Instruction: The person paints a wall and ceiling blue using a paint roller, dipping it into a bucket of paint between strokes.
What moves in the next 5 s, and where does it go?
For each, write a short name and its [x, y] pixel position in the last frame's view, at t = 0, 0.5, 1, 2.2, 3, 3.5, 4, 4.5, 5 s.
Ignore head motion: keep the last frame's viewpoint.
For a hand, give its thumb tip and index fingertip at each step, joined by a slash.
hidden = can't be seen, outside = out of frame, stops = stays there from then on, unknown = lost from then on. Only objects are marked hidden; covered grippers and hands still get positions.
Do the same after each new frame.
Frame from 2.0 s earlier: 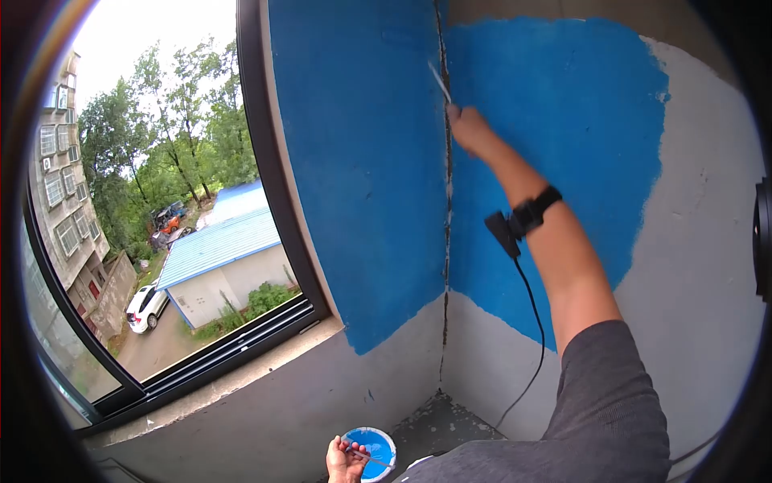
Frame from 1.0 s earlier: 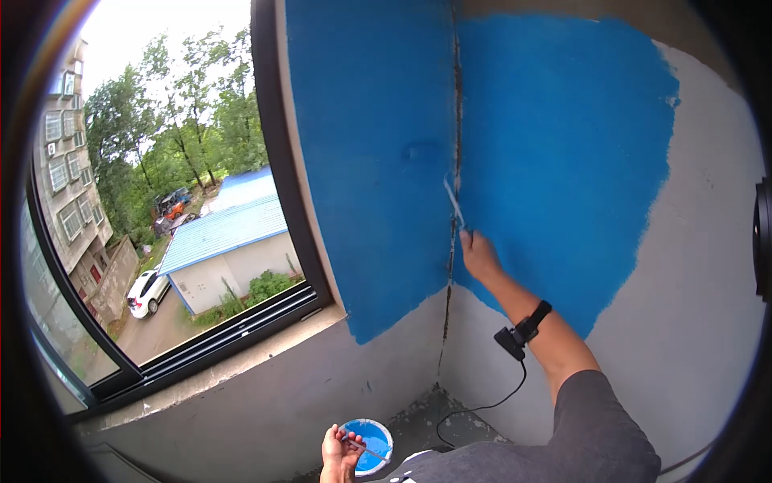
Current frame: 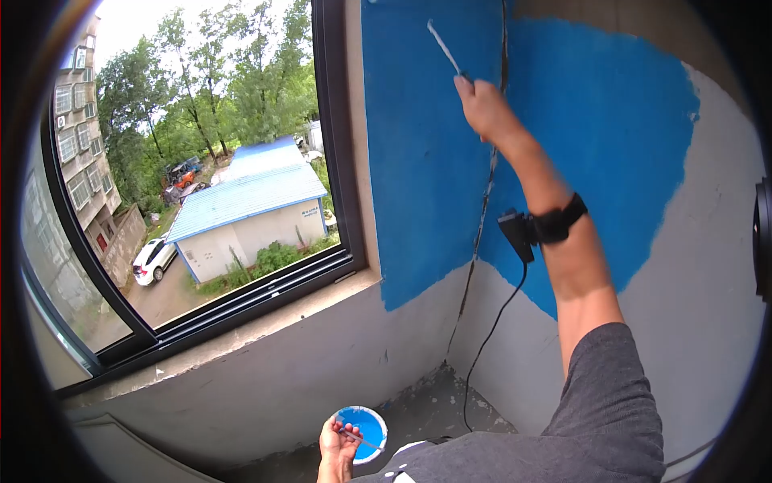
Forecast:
small blue paint roller: [437, 36] [434, 252] [431, 274] [447, 264] [430, 235] [425, 293] [495, 51] [484, 203] [499, 40]
white bucket of blue paint: [358, 435] [352, 442] [361, 438] [385, 420] [370, 428] [369, 434] [376, 427] [395, 413] [398, 413]
left hand: [329, 417]/[338, 425] [323, 424]/[331, 434] [333, 427]/[340, 433] [357, 417]/[366, 418] [348, 422]/[355, 424] [342, 431]/[349, 433] [367, 428]/[358, 416] [373, 401]/[376, 406] [372, 407]/[379, 410]
right hand: [458, 79]/[467, 104] [452, 294]/[461, 299] [448, 315]/[457, 317] [462, 300]/[470, 301] [448, 281]/[460, 284] [443, 331]/[451, 332] [505, 83]/[504, 100] [498, 235]/[505, 242] [506, 72]/[508, 89]

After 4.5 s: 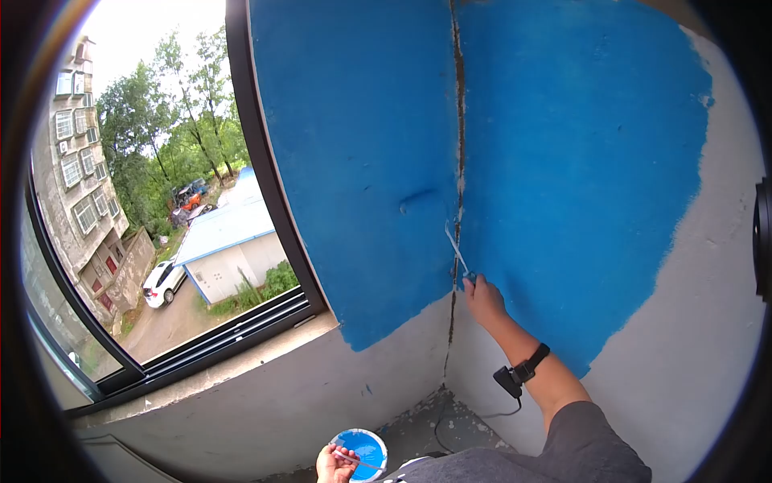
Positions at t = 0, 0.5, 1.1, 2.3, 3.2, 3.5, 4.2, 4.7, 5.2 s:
small blue paint roller: [450, 237] [440, 33] [453, 276] [427, 317] [440, 312] [392, 343] [387, 328] [391, 331] [392, 342]
white bucket of blue paint: [358, 456] [365, 455] [366, 466] [374, 459] [379, 433] [354, 434] [320, 435] [327, 434] [343, 435]
left hand: [337, 443]/[338, 449] [338, 448]/[344, 451] [340, 459]/[346, 462] [347, 457]/[354, 459] [353, 428]/[358, 431] [336, 425]/[339, 429] [310, 429]/[312, 431] [315, 430]/[318, 432] [324, 428]/[326, 431]
right hand: [467, 275]/[477, 281] [454, 73]/[463, 94] [461, 313]/[468, 317] [422, 350]/[421, 366] [442, 340]/[440, 356] [397, 381]/[397, 398] [386, 359]/[378, 376] [388, 364]/[382, 381] [392, 384]/[394, 396]

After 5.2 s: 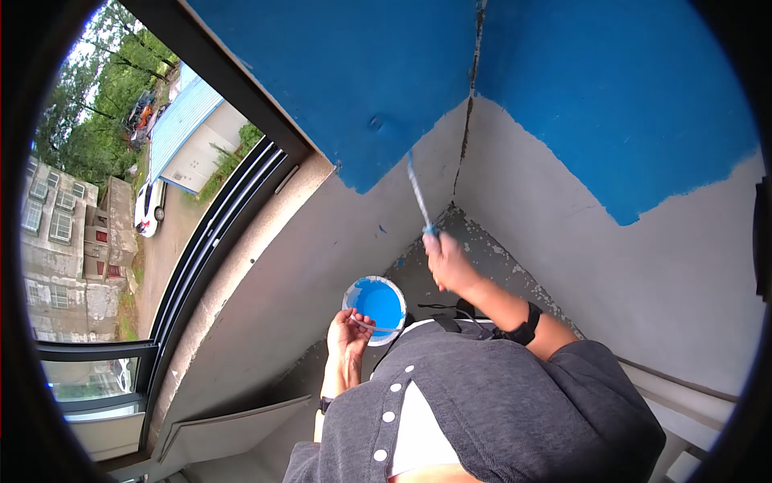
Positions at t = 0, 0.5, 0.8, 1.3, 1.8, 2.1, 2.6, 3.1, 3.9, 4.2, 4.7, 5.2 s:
small blue paint roller: [413, 176] [411, 186] [436, 117] [425, 138] [423, 157] [387, 58] [391, 57] [387, 21] [441, 133] [440, 133] [432, 165] [378, 225]
white bucket of blue paint: [374, 310] [378, 309] [379, 310] [378, 313] [376, 308] [384, 307] [392, 310] [392, 318] [400, 314] [403, 315] [410, 311] [401, 316]
left hand: [350, 309]/[353, 312] [354, 306]/[356, 309] [353, 308]/[357, 311] [354, 309]/[357, 312] [352, 307]/[356, 309] [359, 302]/[363, 305] [368, 305]/[372, 309] [367, 313]/[371, 316] [368, 309]/[373, 313] [375, 311]/[380, 314] [383, 314]/[389, 315] [392, 316]/[393, 317]
right hand: [425, 238]/[428, 251] [431, 242]/[438, 243] [450, 187]/[461, 192] [450, 199]/[462, 201] [457, 205]/[472, 203] [435, 138]/[457, 139] [442, 143]/[461, 144] [435, 114]/[459, 118] [485, 183]/[501, 180] [484, 183]/[500, 181] [473, 213]/[488, 209] [424, 263]/[434, 254]

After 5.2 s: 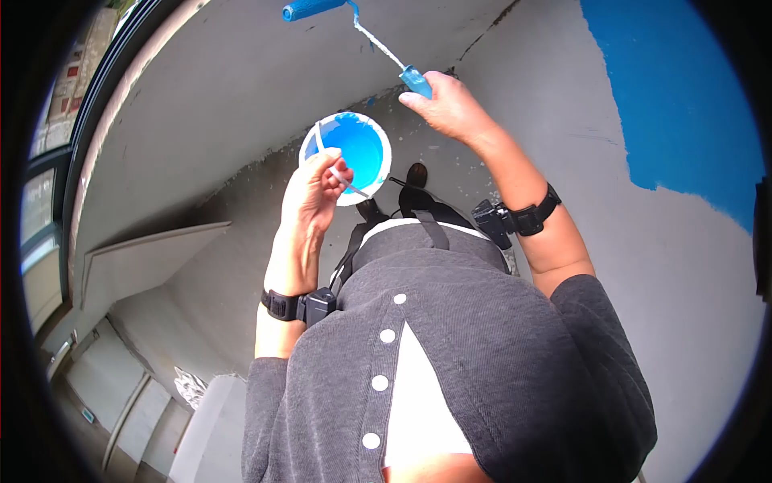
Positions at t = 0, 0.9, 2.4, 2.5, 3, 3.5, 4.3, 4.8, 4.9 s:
small blue paint roller: [364, 31] [271, 128] [285, 119] [308, 117] [334, 125] [332, 108] [327, 114] [327, 106] [325, 101]
white bucket of blue paint: [346, 157] [328, 213] [382, 185] [413, 182] [444, 173] [429, 178] [411, 175] [429, 179] [431, 177]
left hand: [333, 153]/[335, 155] [310, 175]/[351, 181] [380, 151]/[402, 164] [447, 151]/[435, 153] [462, 146]/[452, 149] [417, 163]/[427, 164] [452, 181]/[445, 132] [450, 187]/[424, 136] [451, 187]/[418, 139]
right hand: [404, 99]/[422, 96] [319, 165]/[336, 152] [353, 129]/[354, 119] [374, 125]/[373, 118] [395, 131]/[395, 124] [393, 117]/[393, 110] [386, 116]/[385, 108] [388, 114]/[389, 107] [392, 108]/[392, 101]

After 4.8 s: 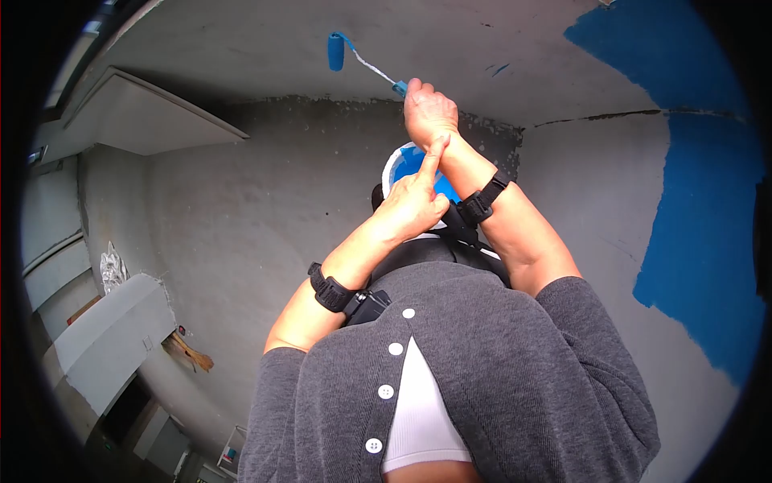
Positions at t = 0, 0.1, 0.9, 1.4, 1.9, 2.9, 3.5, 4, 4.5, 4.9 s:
small blue paint roller: [364, 63] [365, 57] [482, 127] [394, 162] [389, 163] [419, 157] [466, 95] [482, 113] [646, 147] [641, 104]
white bucket of blue paint: [421, 179] [424, 177] [367, 164] [358, 164] [363, 170] [370, 152] [385, 141] [401, 132] [425, 143] [419, 150]
left hand: [437, 198]/[439, 135] [439, 198]/[432, 134] [355, 152]/[362, 159] [339, 155]/[349, 160] [344, 157]/[354, 164] [344, 137]/[355, 146] [356, 118]/[368, 127] [369, 98]/[377, 109] [389, 98]/[398, 115] [378, 108]/[386, 126]
right hand: [416, 101]/[420, 95] [423, 97]/[427, 91] [521, 187]/[527, 181] [450, 189]/[453, 178] [443, 178]/[438, 169] [481, 199]/[475, 181] [520, 170]/[527, 148] [520, 191]/[528, 173] [619, 213]/[604, 197] [611, 157]/[599, 159]

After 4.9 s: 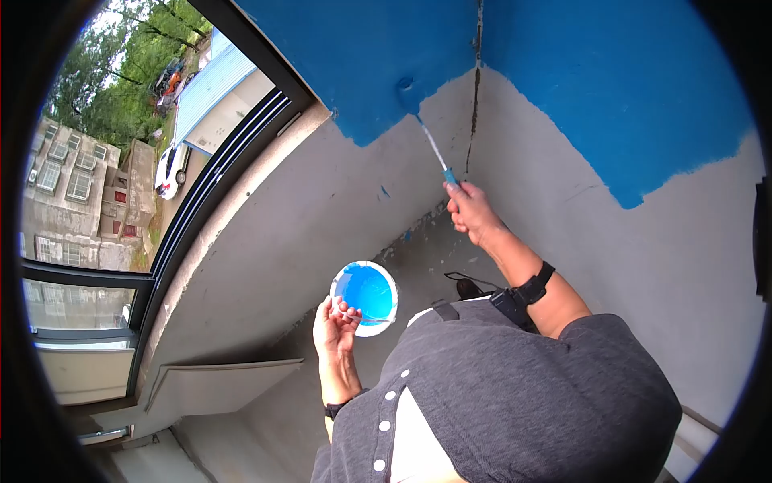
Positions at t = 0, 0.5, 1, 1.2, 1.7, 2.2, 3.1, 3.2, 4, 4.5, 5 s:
small blue paint roller: [427, 133] [430, 134] [423, 135] [460, 115] [473, 95] [444, 117] [417, 135] [439, 111] [427, 125] [450, 103] [450, 104]
white bucket of blue paint: [363, 298] [353, 305] [360, 296] [365, 291] [372, 281] [388, 267] [347, 282] [341, 284] [335, 288] [351, 282] [366, 275]
left hand: [328, 298]/[338, 302] [321, 304]/[331, 309] [324, 296]/[335, 301] [326, 294]/[338, 299] [337, 284]/[347, 287] [349, 269]/[362, 273] [316, 279]/[324, 285] [311, 281]/[318, 286] [306, 283]/[312, 289] [318, 279]/[325, 285] [332, 273]/[339, 279]
right hand: [450, 185]/[449, 193] [437, 179]/[436, 190] [435, 189]/[436, 198] [464, 156]/[462, 167] [477, 143]/[472, 155] [458, 171]/[461, 181] [430, 193]/[435, 201] [443, 167]/[443, 181] [430, 176]/[433, 187] [451, 160]/[457, 166] [455, 158]/[463, 158]

